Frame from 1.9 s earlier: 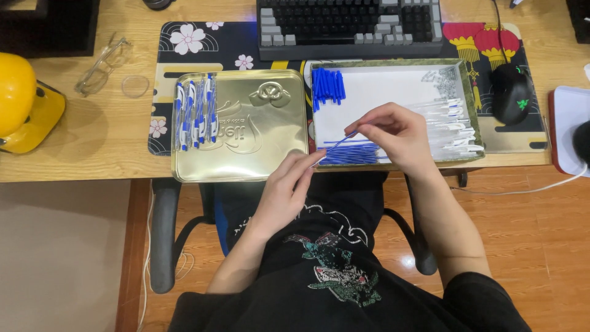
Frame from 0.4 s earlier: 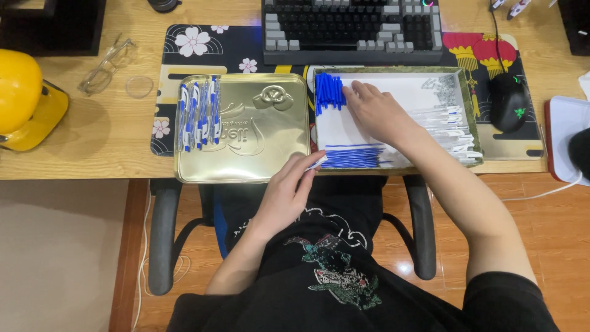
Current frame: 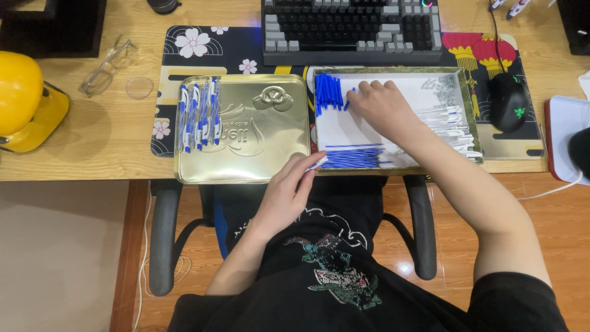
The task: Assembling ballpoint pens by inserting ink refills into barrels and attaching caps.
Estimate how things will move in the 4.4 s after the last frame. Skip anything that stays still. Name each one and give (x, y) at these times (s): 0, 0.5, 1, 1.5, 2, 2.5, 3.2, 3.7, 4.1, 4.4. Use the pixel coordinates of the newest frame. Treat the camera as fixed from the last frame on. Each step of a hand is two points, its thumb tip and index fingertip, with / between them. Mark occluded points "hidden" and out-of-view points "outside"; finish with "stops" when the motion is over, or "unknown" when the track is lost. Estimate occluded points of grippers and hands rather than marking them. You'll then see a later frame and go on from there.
clear pen barrel with white clip: (313, 166) (313, 167) (310, 171) (302, 177) (301, 181) (302, 182) (280, 178) (273, 181) stops
blue pen plunger cap: (349, 100) (357, 113) (349, 132) (328, 162) (326, 167) (325, 171) (273, 153) (255, 159) (252, 153) hidden
left hand: (312, 172)/(326, 153) (312, 174)/(325, 155) (317, 174)/(324, 160) (316, 175)/(315, 170) (316, 176)/(316, 169) (319, 180)/(318, 170) (276, 156)/(281, 161) (250, 151)/(261, 183) (250, 145)/(257, 171) (255, 149)/(256, 170)
right hand: (370, 106)/(355, 98) (371, 114)/(364, 106) (343, 142)/(336, 133) (322, 168)/(321, 163) (321, 175)/(317, 166) (335, 170)/(338, 165) (504, 78)/(499, 73) (494, 103)/(521, 78) (489, 108)/(510, 84) (488, 107)/(509, 89)

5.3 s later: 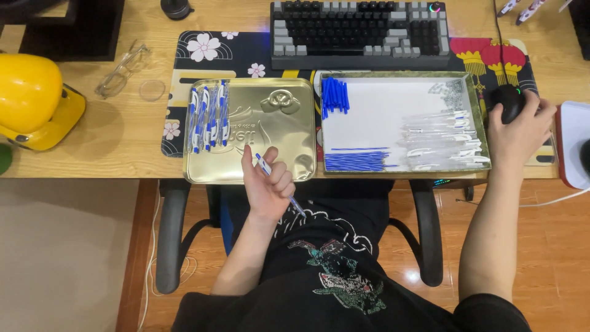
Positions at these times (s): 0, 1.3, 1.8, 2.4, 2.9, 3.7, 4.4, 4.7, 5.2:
clear pen barrel with white clip: (279, 185) (283, 191) (285, 187) (278, 185) (269, 161) (270, 136) (253, 148) (262, 132) (274, 111)
left hand: (249, 147)/(268, 168) (255, 149)/(277, 156) (266, 150)/(281, 156) (254, 148)/(270, 156) (252, 153)/(259, 151) (254, 153)/(256, 144) (250, 121)/(250, 101) (292, 143)/(293, 109) (277, 129)/(280, 109)

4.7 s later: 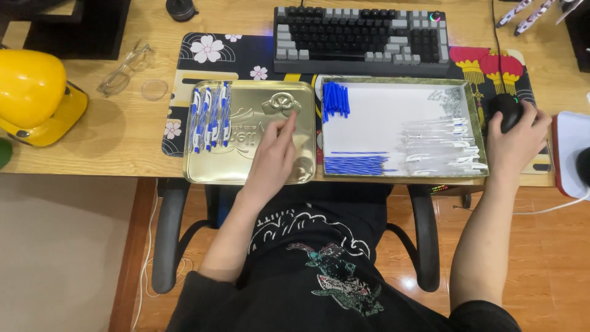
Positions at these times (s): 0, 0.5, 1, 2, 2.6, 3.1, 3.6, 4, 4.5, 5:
clear pen barrel with white clip: (264, 133) (276, 113) (286, 125) hidden hidden hidden hidden (232, 115) stops
left hand: (294, 144)/(295, 110) (278, 130)/(282, 111) (279, 146)/(295, 116) (252, 110)/(252, 103) (243, 106)/(239, 99) (240, 106)/(232, 91) (242, 103)/(234, 94) (281, 165)/(289, 145) (305, 181)/(316, 176) (311, 184)/(322, 177)
right hand: (500, 116)/(522, 104) (501, 116)/(522, 106) (500, 116)/(522, 106) (501, 117)/(526, 106) (500, 118)/(526, 107) (507, 107)/(534, 97) (448, 128)/(449, 111) (413, 139)/(408, 130) (415, 124)/(413, 124) (417, 126)/(414, 127)

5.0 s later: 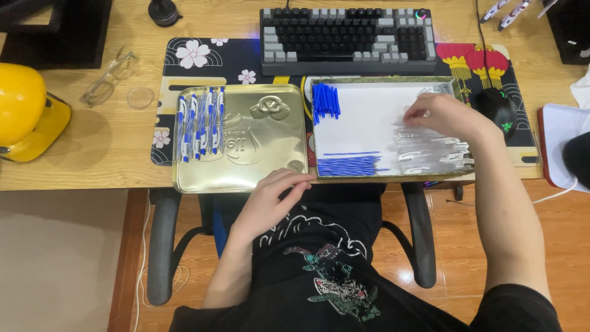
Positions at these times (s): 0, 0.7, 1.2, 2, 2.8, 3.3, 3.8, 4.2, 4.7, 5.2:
clear pen barrel with white clip: (430, 116) (335, 171) (297, 192) (289, 197) (281, 195) (281, 195) (282, 194) (281, 192) (277, 170) (294, 178)
small metal spring: hidden hidden hidden hidden hidden hidden hidden hidden (417, 104) (412, 92)
left hand: (305, 187)/(316, 179) (314, 192)/(321, 174) (292, 184)/(291, 182) (295, 190)/(297, 185) (291, 185)/(295, 178) (291, 183)/(295, 177) (290, 181)/(293, 178) (290, 179)/(293, 176) (283, 169)/(286, 164) (306, 183)/(311, 164)
right hand: (408, 123)/(406, 124) (352, 168)/(338, 160) (358, 117)/(352, 97) (354, 119)/(342, 100) (435, 102)/(436, 92) (436, 96)/(436, 91) (445, 94)/(443, 98) (439, 90)/(445, 97) (417, 101)/(416, 103) (417, 86)/(415, 88)

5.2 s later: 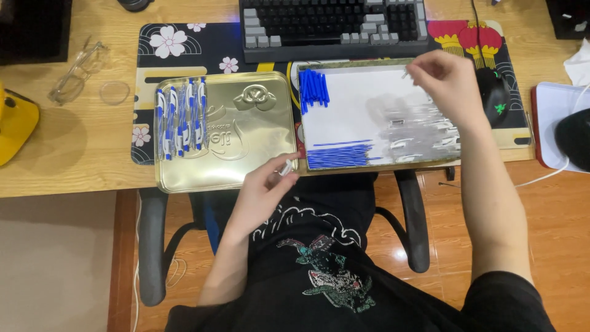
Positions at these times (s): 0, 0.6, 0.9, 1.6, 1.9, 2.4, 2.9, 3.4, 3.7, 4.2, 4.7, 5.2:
clear pen barrel with white clip: (284, 172) (302, 190) (300, 189) (301, 188) (301, 188) (296, 184) (290, 183) (283, 182) (290, 184) (289, 186) (291, 183) (304, 193)
small metal spring: (405, 75) (318, 187) hidden hidden hidden hidden hidden hidden hidden hidden hidden hidden
thin blue ink refill: (342, 142) (342, 142) (342, 142) (342, 145) (343, 146) (342, 130) (334, 152) (331, 159) (311, 172) hidden hidden hidden
left hand: (296, 176)/(301, 156) (313, 193)/(316, 183) (313, 191)/(317, 180) (310, 190)/(316, 181) (312, 192)/(316, 181) (307, 187)/(309, 177) (305, 182)/(307, 175) (302, 179)/(301, 172) (307, 180)/(306, 172) (306, 183)/(307, 178) (305, 184)/(307, 178) (319, 195)/(323, 189)
right hand: (410, 68)/(408, 71) (321, 185)/(312, 185) (320, 189)/(311, 190) (344, 144)/(346, 140) (341, 148)/(344, 145) (340, 130)/(340, 129) (334, 155)/(332, 149) (335, 162)/(326, 159) (321, 173)/(310, 171) (488, 70)/(487, 62) (477, 91)/(486, 72) (362, 104)/(354, 95)

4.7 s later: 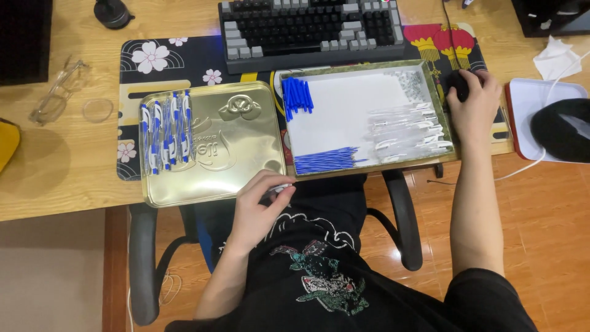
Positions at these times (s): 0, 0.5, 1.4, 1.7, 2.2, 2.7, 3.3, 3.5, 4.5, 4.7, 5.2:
clear pen barrel with white clip: (278, 189) (292, 198) (290, 201) (287, 197) (289, 196) (283, 192) (272, 188) (273, 188) stops
blue pen plunger cap: hidden hidden (331, 104) (329, 112) (310, 173) (299, 186) (295, 177) (297, 175) (294, 185) (293, 185) (288, 178)
left hand: (292, 189)/(294, 183) (306, 199)/(311, 193) (305, 203)/(308, 195) (303, 200)/(305, 185) (305, 200)/(307, 185) (297, 191)/(299, 181) (287, 184)/(289, 176) (291, 184)/(291, 175) (296, 191)/(297, 178) (297, 189)/(296, 177) (290, 184)/(292, 175)
right hand: (454, 89)/(462, 71) (344, 108)/(336, 99) (341, 104)/(336, 101) (330, 120)/(327, 112) (307, 178)/(302, 164) (304, 187)/(300, 184) (311, 177)/(306, 173) (311, 174)/(306, 166) (299, 186)/(294, 184) (299, 187)/(293, 187) (305, 184)/(292, 178)

